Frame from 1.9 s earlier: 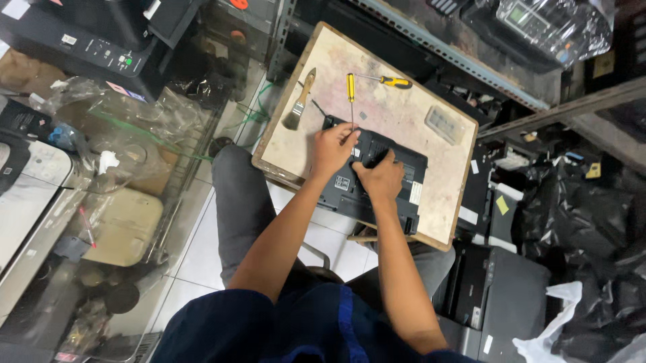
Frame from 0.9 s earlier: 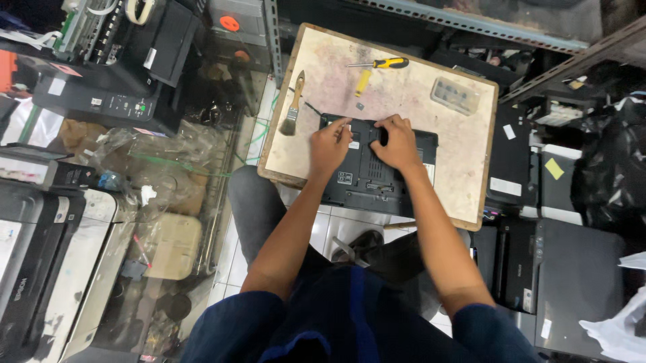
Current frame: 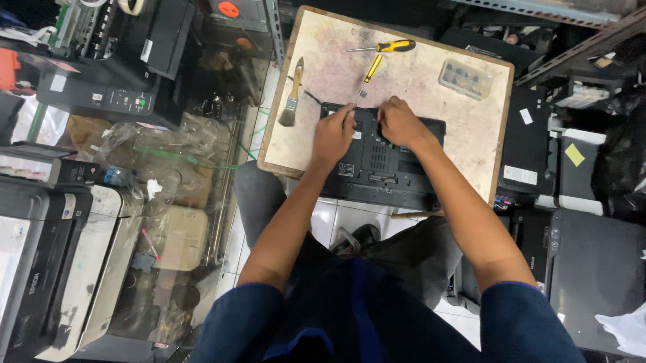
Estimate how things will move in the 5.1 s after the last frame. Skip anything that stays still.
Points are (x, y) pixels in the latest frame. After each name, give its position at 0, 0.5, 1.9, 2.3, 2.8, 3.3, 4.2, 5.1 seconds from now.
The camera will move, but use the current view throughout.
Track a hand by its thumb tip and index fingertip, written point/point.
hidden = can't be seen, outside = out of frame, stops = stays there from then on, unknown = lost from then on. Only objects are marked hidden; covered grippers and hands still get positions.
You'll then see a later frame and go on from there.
long yellow-handled screwdriver: (366, 82) (370, 79) (372, 80) (373, 80) (373, 81) (369, 92) (373, 105) (385, 110)
left hand: (351, 114)/(356, 105) (354, 110)/(359, 102) (355, 109)/(358, 102) (356, 111)/(359, 103) (356, 110)/(359, 102) (363, 131)/(362, 124) (365, 136)/(362, 130) (368, 132)/(368, 130)
right hand: (379, 121)/(378, 119) (377, 124)/(371, 121) (362, 138)/(373, 131) (361, 138)/(366, 126) (361, 137)/(364, 133) (372, 125)/(366, 119) (386, 145)/(386, 145) (387, 145)/(386, 144)

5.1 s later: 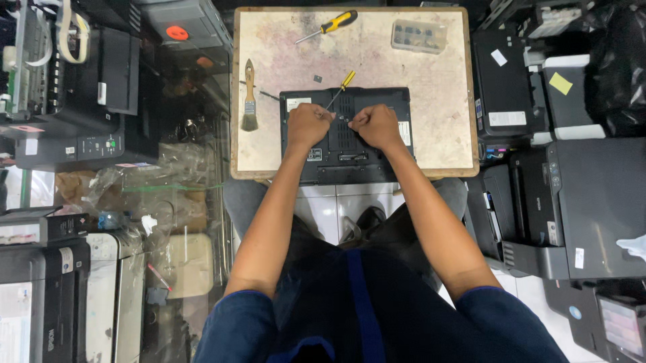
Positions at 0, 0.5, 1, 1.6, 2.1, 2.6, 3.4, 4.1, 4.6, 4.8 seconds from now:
long yellow-handled screwdriver: (341, 89) (350, 87) (358, 77) (290, 63) (289, 71) (255, 76) (245, 69) (270, 74) stops
black laptop cover panel: (345, 125) (341, 114) (340, 114) (376, 57) (373, 65) stops
left hand: (331, 115)/(331, 113) (349, 124)/(340, 119) (350, 114)/(347, 112) (294, 102)/(297, 116) (289, 110)/(294, 125) (268, 117)/(280, 127) (269, 109)/(280, 105) (292, 108)/(294, 108) stops
right hand: (354, 123)/(353, 122) (361, 121)/(351, 119) (351, 112)/(349, 118) (383, 53)/(392, 66) (377, 65)/(384, 76) (377, 75)/(380, 64) (372, 95)/(373, 88) (375, 98)/(374, 91) stops

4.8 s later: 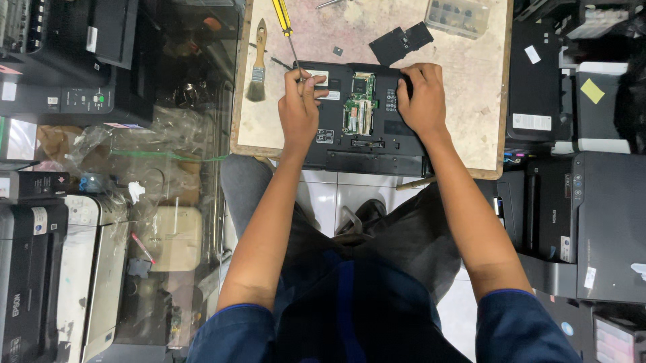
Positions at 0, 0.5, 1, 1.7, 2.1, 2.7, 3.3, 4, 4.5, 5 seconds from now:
long yellow-handled screwdriver: (289, 36) (290, 36) (289, 36) (290, 38) (346, 45) (327, 37) (347, 73) (349, 65) (308, 38) (310, 29)
yellow and black grip screwdriver: (336, 1) (336, 1) (336, 1) (336, 1) (336, 1) (336, 1) (336, 1) (336, 1) (336, 1) outside
left hand: (308, 79)/(310, 80) (309, 80)/(311, 80) (309, 79)/(311, 80) (311, 80)/(311, 81) (329, 87)/(332, 87) (344, 82)/(347, 90) (350, 87)/(356, 90) (350, 90)/(355, 85) (324, 75)/(331, 69) (320, 75)/(328, 63)
right hand: (403, 80)/(402, 71) (403, 80)/(401, 71) (404, 79)/(402, 71) (403, 80)/(402, 70) (404, 80)/(402, 71) (406, 80)/(403, 70) (404, 78)/(402, 72) (403, 77)/(403, 69) (376, 49)/(376, 39) outside

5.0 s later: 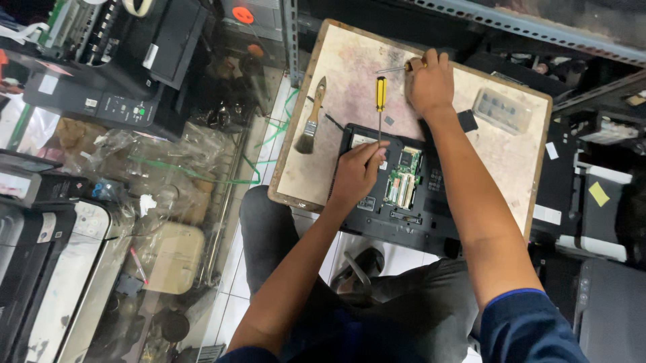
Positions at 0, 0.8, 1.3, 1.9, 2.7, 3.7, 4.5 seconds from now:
long yellow-handled screwdriver: (381, 110) (382, 114) (384, 113) (389, 117) (471, 163) (456, 152) (463, 147)
yellow and black grip screwdriver: (409, 67) (399, 94) (399, 94) (409, 97) stops
left hand: (380, 152)/(389, 143) (382, 154)/(390, 148) (388, 156)/(394, 150) (392, 158)/(398, 153) (411, 185)/(416, 171) (423, 170)/(423, 171) (425, 168)/(426, 167)
right hand: (410, 73)/(414, 63) (402, 104)/(413, 82) (404, 103)/(412, 94) (415, 104)/(424, 86) (476, 149)/(471, 155) (455, 141)/(458, 149) (461, 136)/(463, 146)

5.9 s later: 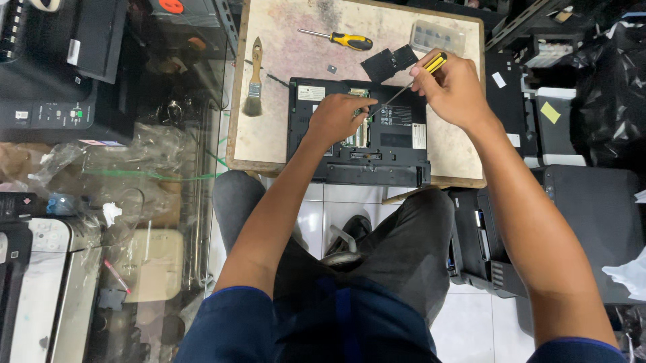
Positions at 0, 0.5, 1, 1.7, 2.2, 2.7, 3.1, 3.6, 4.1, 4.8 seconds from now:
long yellow-handled screwdriver: (415, 82) (396, 89) (411, 75) (403, 107) (426, 124) (422, 123) (411, 129) (407, 123) (413, 116) (420, 116)
left hand: (362, 114)/(376, 102) (354, 95)/(366, 84) (348, 111)/(346, 85) (346, 114)/(345, 87) (346, 117)/(332, 93) (351, 124)/(347, 74) (345, 124)/(341, 75) (339, 141)/(339, 75) (346, 170)/(343, 151) (338, 164)/(355, 145)
right hand: (416, 70)/(416, 75) (395, 84)/(394, 87) (416, 86)/(408, 78) (411, 105)/(407, 105) (431, 107)/(423, 126) (425, 102)/(421, 126) (413, 109)/(414, 134) (409, 101)/(420, 126) (410, 93)/(424, 117) (418, 95)/(431, 120)

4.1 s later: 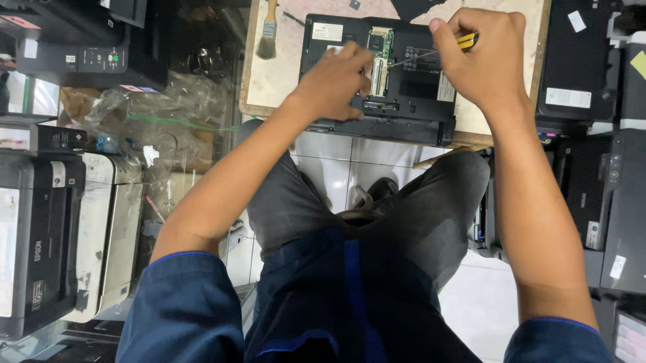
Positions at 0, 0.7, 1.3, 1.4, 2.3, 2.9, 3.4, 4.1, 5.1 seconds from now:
long yellow-handled screwdriver: (436, 51) (444, 52) (457, 47) (446, 72) (443, 60) (439, 60) stops
left hand: (361, 120)/(359, 99) (357, 114)/(377, 94) (377, 108)/(363, 104) (381, 111)/(371, 101) (353, 60)/(355, 64) (342, 52)/(346, 40) (326, 51)/(296, 17) (301, 49)/(305, 32) (311, 53)/(310, 41)
right hand: (434, 22)/(449, 53) (443, 25)/(457, 56) (437, 62)/(434, 66) (438, 73)/(433, 74) (428, 76)/(427, 79) (432, 80)/(429, 70) (434, 80)/(431, 72) stops

